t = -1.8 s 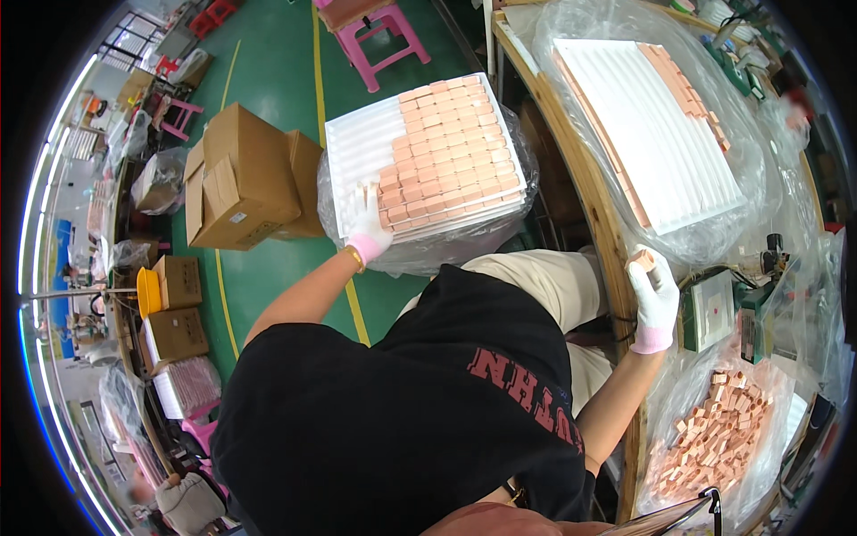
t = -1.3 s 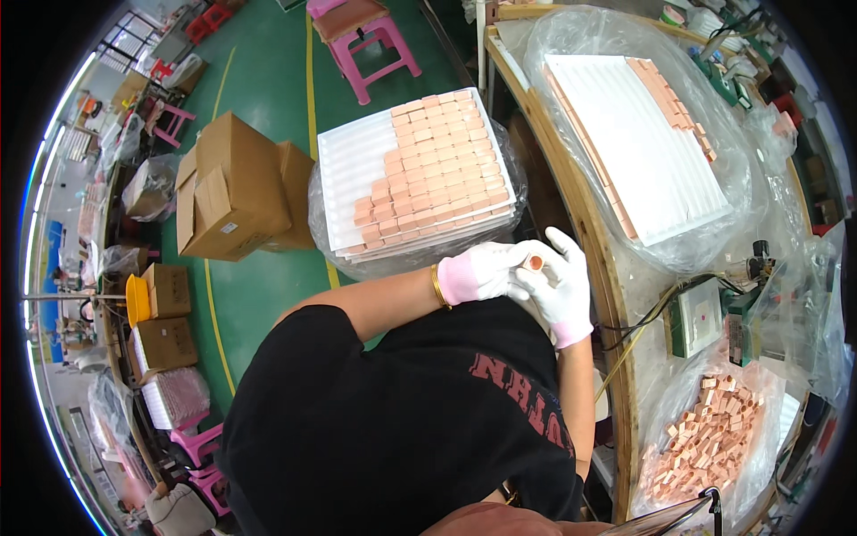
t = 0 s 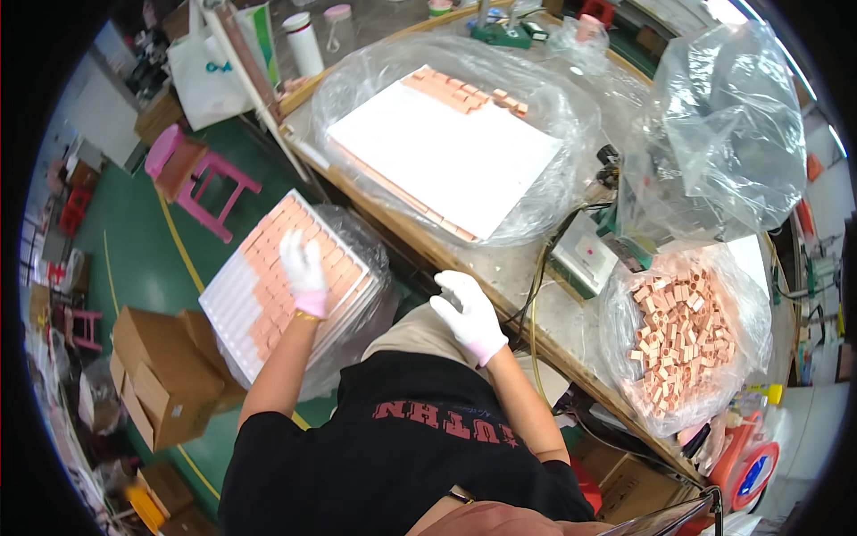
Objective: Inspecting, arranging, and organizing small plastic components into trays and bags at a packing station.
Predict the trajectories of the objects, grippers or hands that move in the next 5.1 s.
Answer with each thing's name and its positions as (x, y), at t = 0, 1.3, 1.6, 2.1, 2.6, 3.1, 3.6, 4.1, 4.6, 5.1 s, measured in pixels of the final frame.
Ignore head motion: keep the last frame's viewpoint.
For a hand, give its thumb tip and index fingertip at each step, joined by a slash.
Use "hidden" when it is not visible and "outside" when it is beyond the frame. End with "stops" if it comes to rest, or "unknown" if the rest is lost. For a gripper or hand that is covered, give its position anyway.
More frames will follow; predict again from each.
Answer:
handful of pink plastic sleeves: hidden (469, 109) (479, 114) (493, 188) (530, 225) (550, 297) (544, 273) (536, 284) (559, 294) (557, 289)
pink plastic tube insert: hidden hidden hidden hidden (644, 308) (587, 306) (610, 263) (599, 250) stops
pink plastic tube insert: hidden hidden hidden hidden hidden hidden hidden (649, 299) (585, 292) (580, 290)
left hand: (313, 246)/(299, 233) (461, 109)/(474, 104) (482, 118)/(492, 114) (485, 186)/(512, 184) (532, 248)/(554, 223) (549, 318)/(566, 323) (558, 287)/(559, 279) (540, 298)/(549, 280) (558, 309)/(562, 299) (554, 305)/(557, 297)
right hand: (434, 304)/(439, 281) (581, 330)/(589, 319) (583, 332)/(591, 322) (642, 333)/(652, 326) (637, 315)/(643, 303) (570, 320)/(574, 296) (587, 264)/(604, 255) (649, 303)/(655, 297) (578, 301)/(588, 282) (573, 300)/(584, 280)

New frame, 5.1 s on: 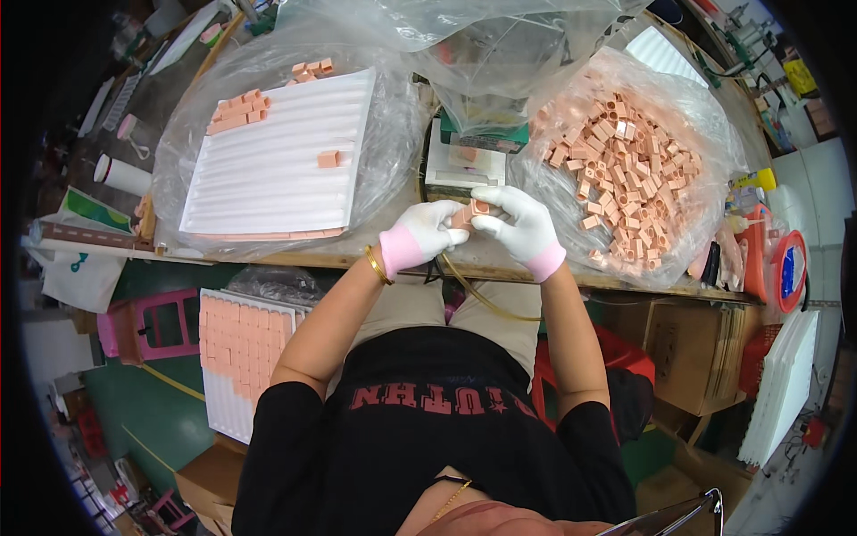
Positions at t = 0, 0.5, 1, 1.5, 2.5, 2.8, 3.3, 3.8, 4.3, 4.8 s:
pink plastic sleeve: (329, 159) (327, 159) (324, 159) (472, 202) hidden hidden hidden hidden hidden hidden
pink plastic tube insert: (479, 206) (495, 160) hidden hidden hidden hidden hidden hidden hidden hidden
pink plastic tube insert: hidden hidden (588, 221) (482, 203) (491, 184) (487, 156) hidden hidden hidden hidden
row of assembled pink tubes: hidden hidden hidden hidden hidden hidden (483, 155) (464, 193) (237, 363) (272, 435)
left hand: (466, 236)/(468, 222) (370, 171)/(365, 140) (338, 163)/(333, 142) (465, 192)/(472, 190) (469, 181)/(472, 177) (439, 155)/(425, 130) (460, 150)/(444, 109) (468, 208)/(470, 184) (252, 367)/(242, 357) (272, 432)/(266, 433)
right hand: (478, 222)/(476, 194) (485, 169)/(496, 155) (588, 214)/(586, 208) (488, 216)/(487, 193) (483, 195)/(494, 183) (472, 157)/(486, 147) (482, 167)/(492, 153) (478, 213)/(478, 190) (466, 237)/(461, 224) (460, 234)/(455, 223)

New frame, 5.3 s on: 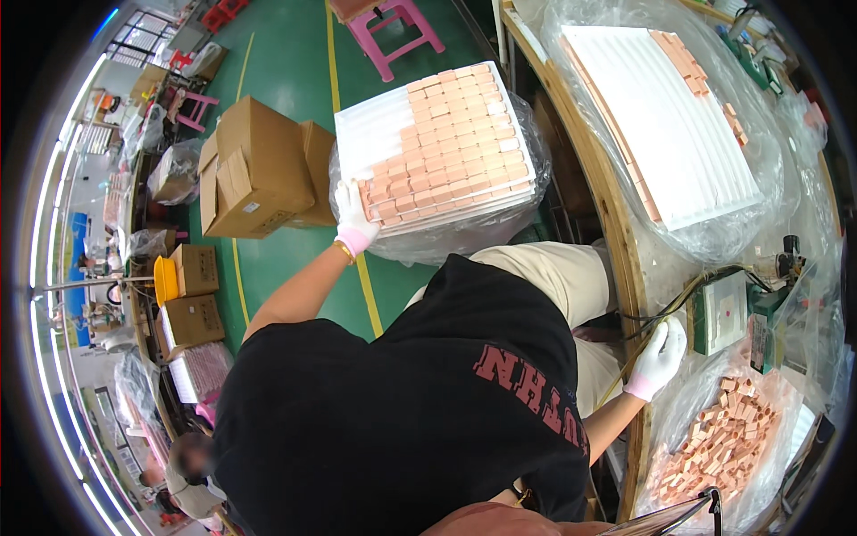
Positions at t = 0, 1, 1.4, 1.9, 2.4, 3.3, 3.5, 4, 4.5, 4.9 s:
handful of pink plastic sleeves: hidden (695, 92) (703, 137) (707, 211) (695, 303) (687, 306) (687, 290) (690, 326) hidden hidden
pink plastic tube insert: hidden hidden hidden (715, 422) (704, 344) (724, 322) (723, 310) (723, 310) (723, 310) hidden
left hand: (379, 215)/(354, 178) (683, 79)/(705, 87) (690, 93)/(692, 90) (682, 81)/(686, 79) (689, 315)/(699, 304) (701, 310)/(702, 311) (691, 306)/(700, 294) (680, 337)/(704, 327) (686, 340)/(714, 308) (700, 274)/(718, 238)
right hand: (666, 327)/(671, 319) (652, 326)/(663, 324) (655, 321)/(662, 320) (709, 416)/(709, 420) (696, 358)/(712, 348) (723, 312)/(736, 322) (712, 382)/(722, 383) (691, 352)/(709, 341) (704, 336)/(713, 339) (704, 338)/(719, 347)

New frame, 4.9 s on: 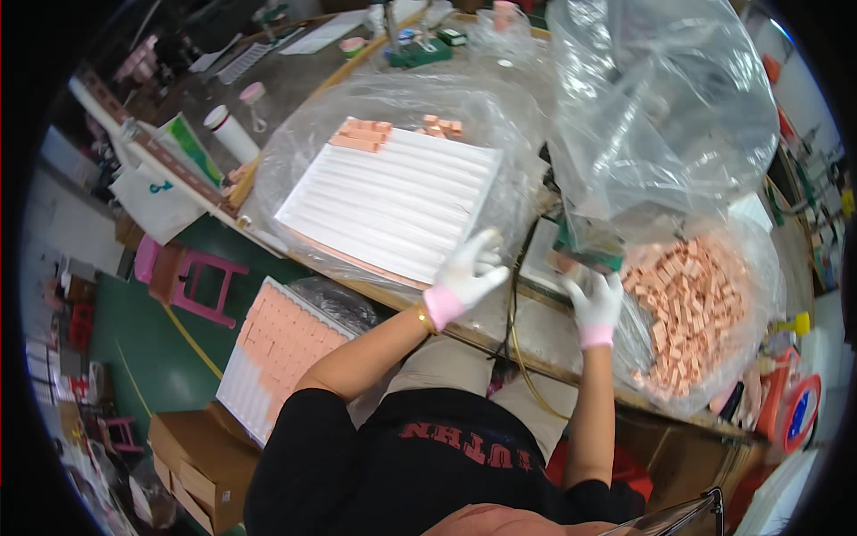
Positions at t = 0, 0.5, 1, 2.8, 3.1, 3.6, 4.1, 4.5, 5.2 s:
white ribbed plastic tray: (391, 201) (394, 195) (384, 199) (412, 89) (528, 226) hidden hidden (769, 519) (769, 519)
clear plastic cover bag: (656, 114) (656, 114) (656, 114) (656, 114) (656, 114) (656, 114) (656, 114) (656, 114) (679, 116)
pink plastic tube insert: (578, 275) (563, 255) stops
left hand: (500, 270)/(488, 229) (289, 204)/(271, 215) (290, 197)/(288, 199) (335, 206)/(329, 187) (380, 216)/(371, 195) (454, 216)/(442, 194) (445, 176)/(429, 148) outside (420, 105)/(432, 98)
right hand: (568, 285)/(586, 273) (470, 266)/(464, 244) (469, 245)/(441, 224) (675, 270)/(663, 235) (688, 369)/(679, 324) unknown

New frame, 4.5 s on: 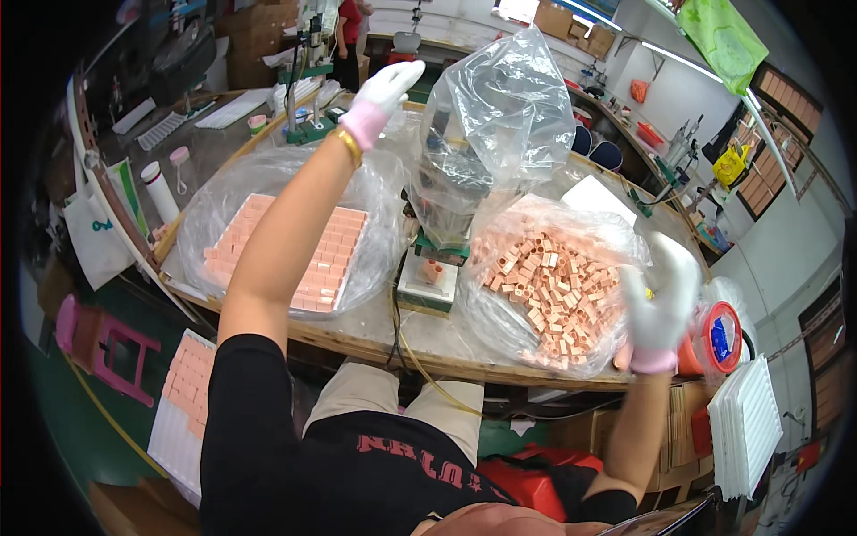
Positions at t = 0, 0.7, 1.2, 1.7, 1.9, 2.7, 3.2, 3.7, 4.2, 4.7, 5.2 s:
clear plastic cover bag: (493, 127) (489, 136) (473, 191) stops
pink plastic sleeve: hidden hidden (212, 249) (212, 249) (198, 247) (401, 300) (425, 307) hidden hidden hidden hidden
pink plastic tube insert: hidden hidden (512, 281) (522, 304) (539, 321) (421, 303) (436, 308) hidden hidden hidden hidden
row of assembled pink tubes: hidden hidden hidden hidden hidden hidden hidden (435, 275) (440, 274) (404, 296) (164, 397)
left hand: (416, 70)/(414, 68) (321, 163)/(329, 159) (278, 256)/(276, 246) (244, 239)/(237, 230) (210, 242)/(199, 239) (399, 312)/(403, 292) (425, 321)/(427, 289) (413, 272)/(409, 253) (429, 268)/(425, 249) (412, 304)/(414, 292) (170, 396)/(166, 394)
right hand: (632, 270)/(661, 242) (576, 83)/(576, 60) (505, 284)/(516, 275) (517, 312)/(524, 298) (534, 331)/(537, 316) (425, 311)/(425, 293) (429, 322)/(435, 297) (440, 284)/(450, 272) (437, 281)/(446, 270) (426, 309)/(425, 297) (447, 323)/(445, 315)

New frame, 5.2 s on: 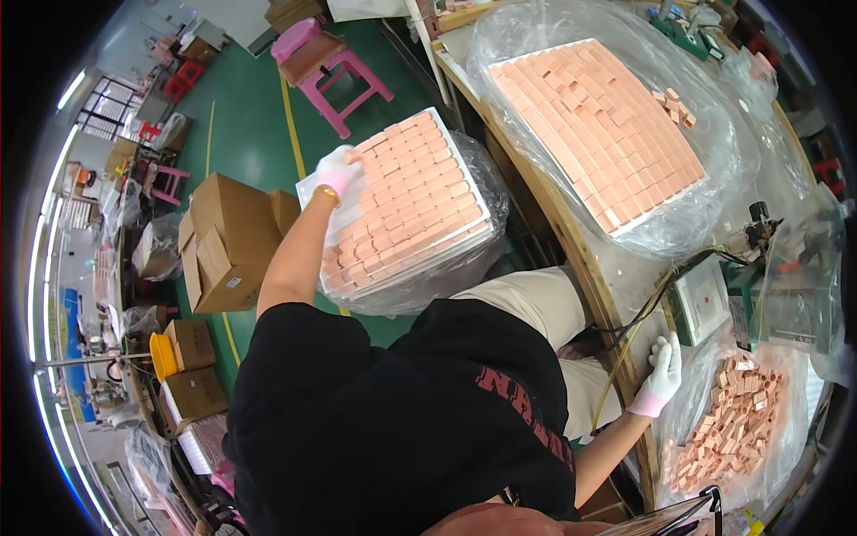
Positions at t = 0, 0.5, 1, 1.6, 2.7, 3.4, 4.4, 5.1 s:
left hand: (362, 159)/(360, 154) (364, 176)/(359, 163) (347, 149)/(349, 149) (698, 131)/(682, 84) (687, 106)/(676, 97) (670, 134)/(679, 121) (690, 107)/(690, 102) (680, 89)/(681, 89)
right hand: (666, 346)/(670, 334) (666, 349)/(668, 337) (652, 341)/(660, 334) (646, 344)/(658, 338) (642, 347)/(653, 340) (641, 346)/(651, 340) (644, 346)/(653, 339) (650, 338)/(659, 332)

